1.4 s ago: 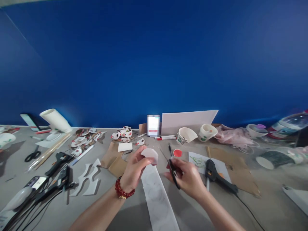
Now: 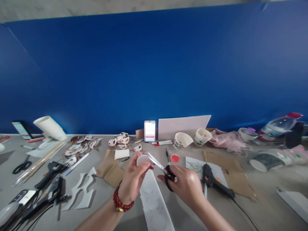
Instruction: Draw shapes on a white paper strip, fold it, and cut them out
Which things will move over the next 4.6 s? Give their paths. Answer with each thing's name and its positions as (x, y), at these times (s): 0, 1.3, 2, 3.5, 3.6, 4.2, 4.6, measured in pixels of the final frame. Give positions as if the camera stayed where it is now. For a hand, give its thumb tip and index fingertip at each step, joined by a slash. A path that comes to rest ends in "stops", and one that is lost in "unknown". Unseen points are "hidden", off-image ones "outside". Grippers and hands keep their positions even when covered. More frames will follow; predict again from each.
black-handled scissors: (164, 170) (166, 169) stops
left hand: (149, 162)/(147, 159) (151, 162)/(147, 162) (151, 163)/(147, 162) (153, 164)/(149, 165) (153, 164)/(149, 165) (151, 162)/(149, 159) (151, 162)/(148, 160)
right hand: (162, 174)/(172, 179) (165, 173)/(178, 180) (166, 171)/(178, 179) (169, 173)/(183, 177) stops

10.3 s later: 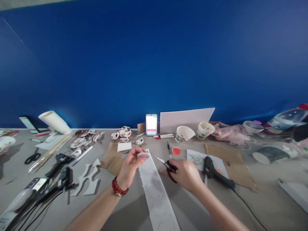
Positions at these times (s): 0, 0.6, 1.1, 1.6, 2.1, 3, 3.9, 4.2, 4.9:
small rounded white cutout: (143, 156) (143, 159) (144, 158) (145, 157) (145, 157) (146, 156) (147, 157) (156, 164) (157, 169)
left hand: (147, 156)/(143, 155) (147, 160)/(144, 160) (148, 160)/(145, 153) (148, 157)/(145, 153) (148, 156)/(145, 155) (148, 156)/(145, 155) (150, 157)/(147, 156) (148, 155)/(150, 160) (155, 171)/(157, 165)
right hand: (165, 168)/(175, 173) (165, 173)/(173, 177) (166, 169)/(175, 172) (163, 170)/(172, 173) (162, 170)/(172, 173) (163, 169)/(173, 173) (159, 170)/(162, 169) (161, 167)/(163, 170) (161, 166)/(165, 171)

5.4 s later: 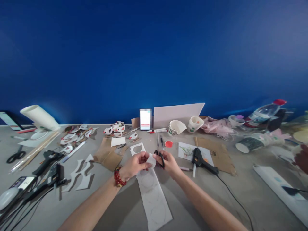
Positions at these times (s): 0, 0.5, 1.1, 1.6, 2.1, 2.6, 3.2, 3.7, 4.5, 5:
black-handled scissors: (159, 155) (155, 159) (155, 159) (156, 159) (156, 158) (156, 159) (160, 155) (160, 157) (159, 161) (161, 168)
small rounded white cutout: (151, 160) (139, 149) (140, 150) (141, 151) (140, 150) (140, 150) (141, 150) (139, 150) (136, 154) (134, 157)
left hand: (153, 164)/(150, 161) (144, 152)/(142, 149) (145, 153)/(142, 151) (145, 153)/(142, 153) (144, 152)/(142, 150) (145, 153)/(143, 152) (145, 153)/(143, 153) (140, 151)/(140, 149) (147, 174)/(148, 161) (133, 161)/(131, 157)
right hand: (152, 156)/(157, 161) (152, 162)/(159, 165) (152, 163)/(160, 166) (154, 159)/(162, 165) (152, 161)/(162, 164) (154, 162)/(162, 164) (157, 156)/(166, 162) unknown

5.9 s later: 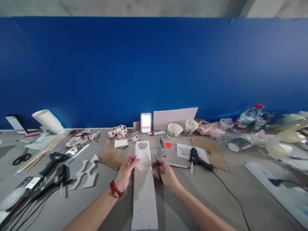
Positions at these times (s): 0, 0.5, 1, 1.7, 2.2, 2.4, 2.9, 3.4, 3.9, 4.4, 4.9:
black-handled scissors: (158, 167) (175, 155) (199, 149) (200, 152) (200, 155) (195, 154) (195, 157) (188, 156) (184, 158) (187, 158) (177, 168)
small rounded white cutout: (138, 157) (133, 151) (159, 173) (144, 138) (137, 140) (148, 172) (147, 165) (147, 165) (147, 165) (147, 165) (142, 162)
long white strip with drawn shapes: (144, 183) (164, 165) (182, 157) (182, 161) (183, 163) (179, 163) (181, 166) (175, 169) (171, 170) (174, 169) (169, 185)
left hand: (139, 158)/(137, 158) (136, 155)/(132, 153) (158, 173)/(163, 172) (145, 138)/(147, 138) (138, 141)/(140, 142) (151, 178)/(149, 169) (148, 172)/(147, 160) (130, 151)/(126, 164) (135, 161)/(135, 146) (148, 169)/(148, 160) (142, 165)/(145, 159)
right hand: (152, 170)/(155, 166) (169, 157)/(171, 154) (190, 149)/(192, 144) (191, 152)/(193, 146) (190, 153)/(192, 148) (187, 153)/(189, 148) (187, 156)/(188, 151) (179, 159)/(182, 153) (175, 160)/(178, 154) (179, 160)/(182, 155) (174, 172)/(174, 166)

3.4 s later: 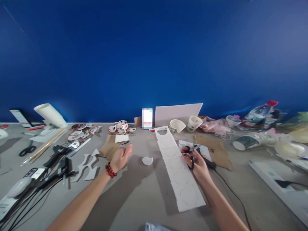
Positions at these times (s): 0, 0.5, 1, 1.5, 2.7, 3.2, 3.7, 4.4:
black-handled scissors: (191, 154) (186, 156) (189, 156) (178, 165) (178, 156) (166, 158) (150, 156) (153, 149)
small rounded white cutout: (148, 161) (148, 161) (148, 161) (143, 157) (170, 159) (148, 161) stops
long white strip with drawn shapes: (176, 166) (172, 167) (176, 166) (169, 182) (177, 177) stops
left hand: (131, 147)/(127, 160) (135, 157)/(136, 142) (148, 165)/(149, 156) (142, 161)/(146, 155) (166, 168)/(168, 162) (148, 166)/(150, 155) (149, 152)/(151, 151) (130, 133)/(135, 135)
right hand: (181, 157)/(184, 150) (177, 157)/(180, 151) (181, 158)/(184, 152) (174, 169)/(176, 163) (178, 163)/(179, 157) (164, 160)/(171, 163) (150, 158)/(149, 157) (156, 153)/(156, 149)

